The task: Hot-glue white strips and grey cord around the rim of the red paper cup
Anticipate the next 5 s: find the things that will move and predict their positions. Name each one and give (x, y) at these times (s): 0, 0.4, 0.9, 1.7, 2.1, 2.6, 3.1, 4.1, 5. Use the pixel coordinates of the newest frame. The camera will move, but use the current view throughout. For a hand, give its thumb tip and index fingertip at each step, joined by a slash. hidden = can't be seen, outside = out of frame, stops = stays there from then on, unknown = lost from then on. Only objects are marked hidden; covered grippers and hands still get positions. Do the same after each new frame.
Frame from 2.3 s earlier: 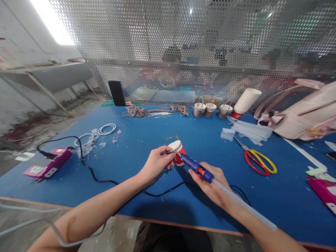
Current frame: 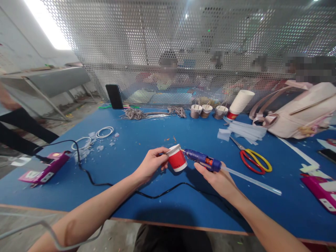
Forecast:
red paper cup: (177, 159) (177, 159) (177, 157) (174, 151) (177, 156) (179, 163) stops
blue hot glue gun: (203, 160) (203, 160) (207, 156) (205, 143) stops
left hand: (174, 160)/(180, 158) (174, 161)/(179, 160) (173, 159)/(179, 157) (176, 155)/(179, 152) (182, 157)/(184, 158) (183, 160)/(185, 163) (184, 161)/(184, 164) (183, 162)/(186, 162) (180, 160)/(183, 161)
right hand: (203, 163)/(211, 175) (202, 165)/(212, 175) (205, 160)/(214, 173) (215, 152)/(219, 151) (184, 163)/(187, 161) (188, 156)/(189, 161) (189, 157)/(190, 162) (191, 158)/(191, 163) (195, 153)/(196, 155)

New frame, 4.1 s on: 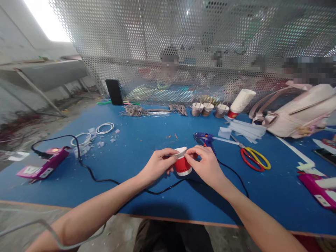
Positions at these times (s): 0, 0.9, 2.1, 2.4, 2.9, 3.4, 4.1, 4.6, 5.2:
red paper cup: (182, 162) (182, 160) (180, 156) (180, 156) (176, 151) (176, 144) (170, 147) stops
left hand: (185, 159)/(187, 159) (182, 157)/(185, 158) (176, 156)/(177, 160) (178, 149)/(176, 161) (172, 140)/(178, 147) (180, 153)/(184, 155) (153, 129)/(156, 129) (150, 128)/(151, 134) (155, 131)/(156, 134)
right hand: (193, 155)/(193, 160) (197, 150)/(197, 152) (183, 165)/(186, 149) (182, 165)/(185, 150) (184, 155)/(185, 146) (183, 156)/(184, 146) (193, 151)/(188, 151) (192, 149)/(195, 154) (187, 149)/(185, 152)

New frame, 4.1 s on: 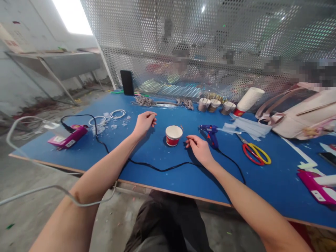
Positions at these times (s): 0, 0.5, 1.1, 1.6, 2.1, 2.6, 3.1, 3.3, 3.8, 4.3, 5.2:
left hand: (161, 117)/(164, 117) (159, 115)/(160, 120) (164, 118)/(164, 121) (181, 139)/(181, 144) (178, 142)/(181, 144) (190, 162)/(195, 157) (190, 164)/(190, 167) (190, 165)/(182, 165) (138, 120)/(140, 115) (156, 118)/(164, 118) (158, 89)/(159, 94)
right hand: (196, 141)/(192, 140) (196, 139)/(198, 144) (191, 138)/(188, 141) (195, 142)/(195, 150) (194, 145)/(193, 152) (189, 156)/(188, 165) (193, 158)/(188, 165) (193, 160)/(182, 163) (196, 139)/(198, 142) (233, 145)/(233, 156) (200, 71)/(201, 78)

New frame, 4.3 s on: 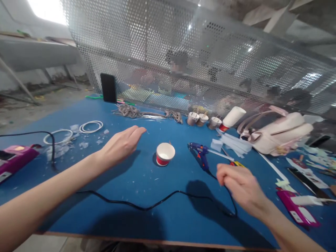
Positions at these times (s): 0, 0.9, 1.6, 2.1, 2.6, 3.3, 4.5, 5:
long grey cord: hidden hidden hidden (160, 111) (159, 108) (161, 97) hidden hidden
left hand: (142, 137)/(151, 135) (146, 101)/(146, 106) (163, 112)/(163, 111) (167, 113)/(166, 111) (163, 113)/(162, 111) (165, 109)/(165, 105) (146, 112)/(145, 112) unknown
right hand: (229, 174)/(230, 189) (192, 88)/(192, 94) (162, 114)/(162, 111) (165, 112)/(165, 111) (166, 108)/(167, 107) (170, 93)/(167, 93) unknown

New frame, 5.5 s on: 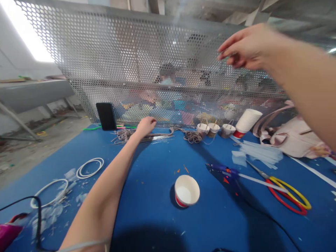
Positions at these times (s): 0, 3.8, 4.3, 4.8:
long grey cord: (186, 87) (220, 225) (219, 237) outside
left hand: (161, 124)/(163, 124) (73, 177)/(62, 187) (95, 165)/(82, 173) (127, 158)/(129, 150)

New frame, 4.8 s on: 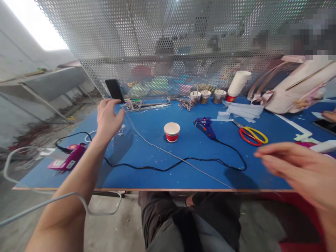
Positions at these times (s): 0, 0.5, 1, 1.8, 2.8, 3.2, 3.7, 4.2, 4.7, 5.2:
red paper cup: (172, 132) (172, 132) (172, 132) (172, 132) (172, 132) (172, 130) (180, 139) (178, 143) stops
long grey cord: (181, 160) (180, 158) (190, 164) (180, 160) (185, 165) (186, 167) stops
left hand: (131, 113)/(132, 107) (153, 127)/(159, 129) (182, 141)/(182, 137) (153, 134)/(154, 138) (183, 158)/(193, 164) (180, 138)/(183, 137) (180, 135)/(181, 136) stops
right hand: (250, 153)/(250, 151) (186, 136)/(188, 134) (187, 130)/(190, 129) (230, 182)/(228, 185) (187, 142)/(187, 144) (196, 133)/(198, 134) (194, 136)/(193, 135) (193, 144)/(187, 146) (193, 143)/(189, 145) (193, 144)/(190, 147)

